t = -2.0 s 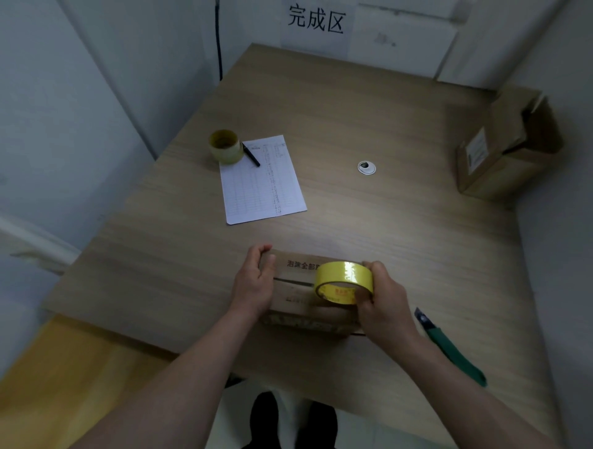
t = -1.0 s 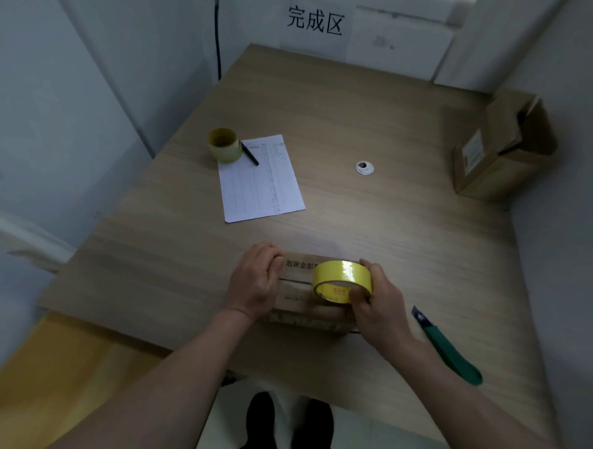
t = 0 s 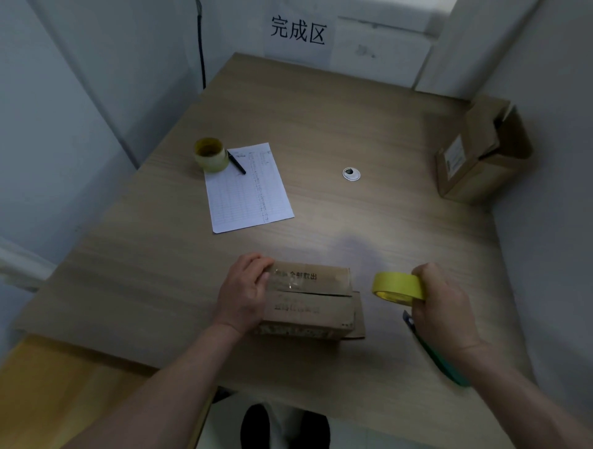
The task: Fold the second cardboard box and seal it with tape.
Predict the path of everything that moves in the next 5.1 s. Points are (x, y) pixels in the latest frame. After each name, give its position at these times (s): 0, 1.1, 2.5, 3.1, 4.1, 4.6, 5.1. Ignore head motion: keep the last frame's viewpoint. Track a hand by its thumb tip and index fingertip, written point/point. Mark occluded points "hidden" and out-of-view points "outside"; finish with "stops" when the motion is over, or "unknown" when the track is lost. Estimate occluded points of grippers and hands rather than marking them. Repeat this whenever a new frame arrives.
small brown cardboard box with printed text: (303, 299) (304, 299) (294, 301) (301, 299) (300, 299) (290, 297) (297, 292)
yellow tape roll: (399, 288) (353, 266) (322, 285) (355, 288) (389, 302) (389, 302) (367, 289)
left hand: (265, 271)/(271, 262) (258, 260)/(256, 270) (265, 270)/(267, 251) (260, 268)/(265, 253) (287, 275)/(267, 254) (253, 266)/(251, 255) (297, 284)/(289, 262)
right hand: (421, 307)/(415, 285) (354, 270)/(363, 268) (334, 296)/(333, 283) (356, 270)/(363, 283) (317, 286)/(319, 257) (314, 283)/(318, 263) (355, 288)/(377, 260)

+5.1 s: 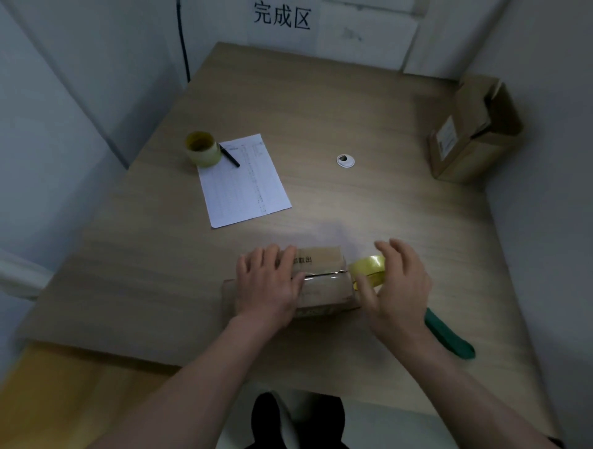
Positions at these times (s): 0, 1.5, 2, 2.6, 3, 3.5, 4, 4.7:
small brown cardboard box with printed text: (301, 280) (336, 246) stops
yellow tape roll: (371, 272) (341, 305) (333, 321) (334, 321) (335, 321) (326, 328) (331, 337) (358, 345)
green utility knife: (445, 333) hidden hidden (427, 298) (385, 306) (380, 299) (418, 317) (431, 337)
left hand: (301, 272)/(291, 251) (353, 316)/(335, 293) (335, 293)/(336, 299) (335, 292)/(335, 296) (334, 291)/(335, 294) (325, 292)/(327, 307) (338, 315)/(341, 314) (357, 316)/(361, 295)
right hand: (359, 271)/(379, 243) (339, 272)/(351, 246) (349, 267)/(357, 237) (429, 316)/(423, 293) (381, 309)/(371, 293) (377, 301)/(368, 286) (422, 334)/(423, 310) (355, 313)/(345, 307)

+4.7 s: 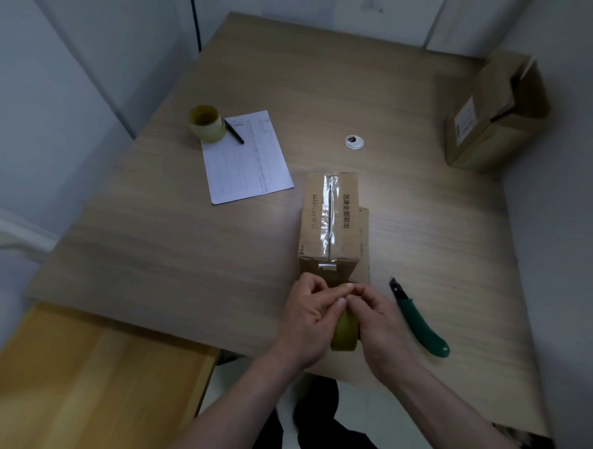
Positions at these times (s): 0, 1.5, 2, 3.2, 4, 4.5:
small brown cardboard box with printed text: (331, 225) (331, 225) (331, 225) (332, 223) (323, 238) (320, 240)
yellow tape roll: (345, 328) (338, 332) (388, 289) (370, 254) (369, 278) (383, 261)
left hand: (345, 298)/(351, 278) (321, 296)/(319, 302) (301, 259)/(305, 271) (340, 257)/(342, 233) (350, 285)/(361, 245) (368, 278)/(372, 250)
right hand: (344, 296)/(334, 289) (320, 306)/(314, 302) (369, 291)/(369, 249) (354, 261)/(356, 240) (358, 293)/(354, 252) (369, 273)/(382, 270)

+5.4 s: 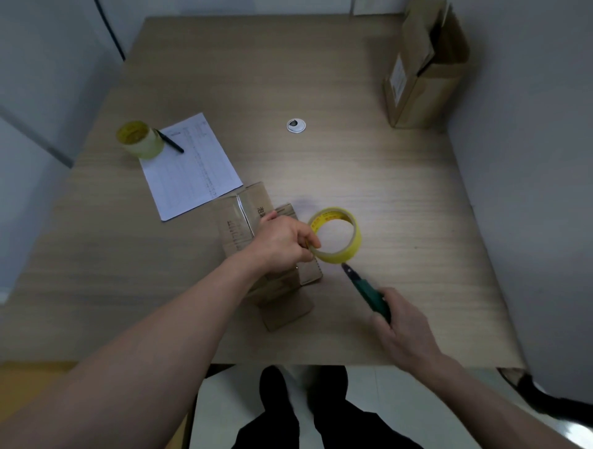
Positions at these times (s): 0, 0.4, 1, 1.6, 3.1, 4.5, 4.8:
small brown cardboard box with printed text: (258, 238) (255, 239) (255, 239) (252, 239) (235, 261) (245, 238) (233, 234)
yellow tape roll: (334, 235) (334, 233) (335, 233) (323, 249) (284, 238) (332, 239) (325, 237)
green utility knife: (370, 294) (341, 301) (386, 288) hidden (360, 312) stops
left hand: (314, 252)/(321, 242) (317, 251)/(322, 241) (316, 251)/(322, 241) (315, 252)/(315, 245) (235, 271)/(213, 254) (296, 249)/(273, 214) (233, 252)/(258, 227)
right hand: (371, 313)/(371, 299) (341, 311)/(333, 304) (386, 300)/(393, 285) (310, 254)/(305, 224) (290, 239)/(286, 240) (344, 223)/(338, 222) (334, 221)/(330, 221)

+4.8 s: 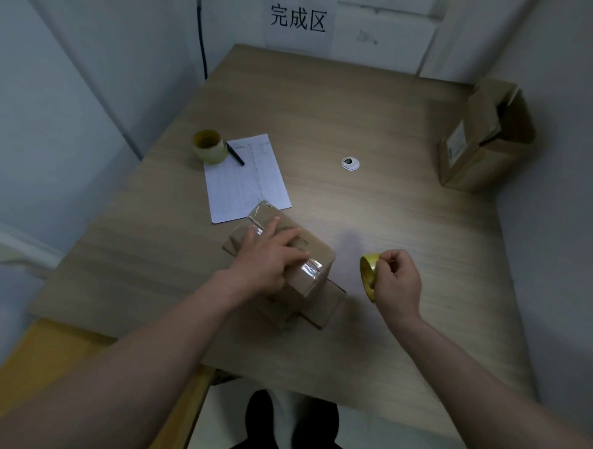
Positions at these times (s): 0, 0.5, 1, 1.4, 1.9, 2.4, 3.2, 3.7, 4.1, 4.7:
small brown cardboard box with printed text: (286, 254) (297, 241) (297, 241) (297, 241) (297, 241) (296, 240) (293, 235) (282, 255) (283, 258) (283, 262)
yellow tape roll: (371, 277) (346, 293) (326, 335) (336, 308) (353, 272) (341, 265) (332, 263) (336, 285) (346, 286) (358, 264)
left hand: (281, 269)/(308, 252) (289, 276)/(313, 255) (319, 300)/(321, 304) (289, 281)/(291, 294) (275, 267)/(276, 283) (272, 263)/(276, 274) (311, 271)/(311, 241) (324, 299)/(314, 263) (335, 296)/(336, 262) (341, 274)/(343, 267)
right hand: (382, 264)/(380, 263) (351, 275)/(347, 280) (322, 302)/(315, 306) (334, 311)/(326, 273) (339, 267)/(337, 246) (330, 259)/(326, 231) (320, 268)/(317, 238) (317, 294)/(316, 257) (344, 297)/(340, 284) (369, 279)/(380, 262)

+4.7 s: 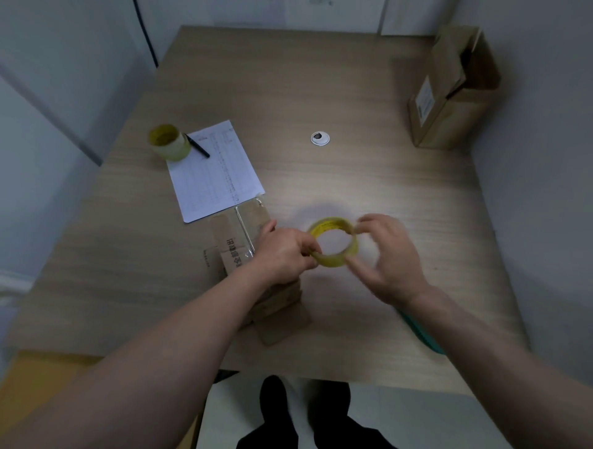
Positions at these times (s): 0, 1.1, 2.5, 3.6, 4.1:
small brown cardboard box with printed text: (257, 252) (254, 257) (250, 258) (246, 259) (249, 250)
yellow tape roll: (333, 242) (329, 241) (312, 268) (312, 320) (312, 320)
green utility knife: (419, 331) (325, 286) (432, 312) stops
left hand: (319, 254)/(321, 246) (321, 253)/(323, 243) (313, 260)/(308, 244) (254, 282)/(237, 255) (231, 263)/(222, 246)
right hand: (346, 254)/(356, 235) (324, 290)/(319, 280) (315, 262)/(311, 257) (317, 275)/(320, 260) (287, 248)/(274, 257)

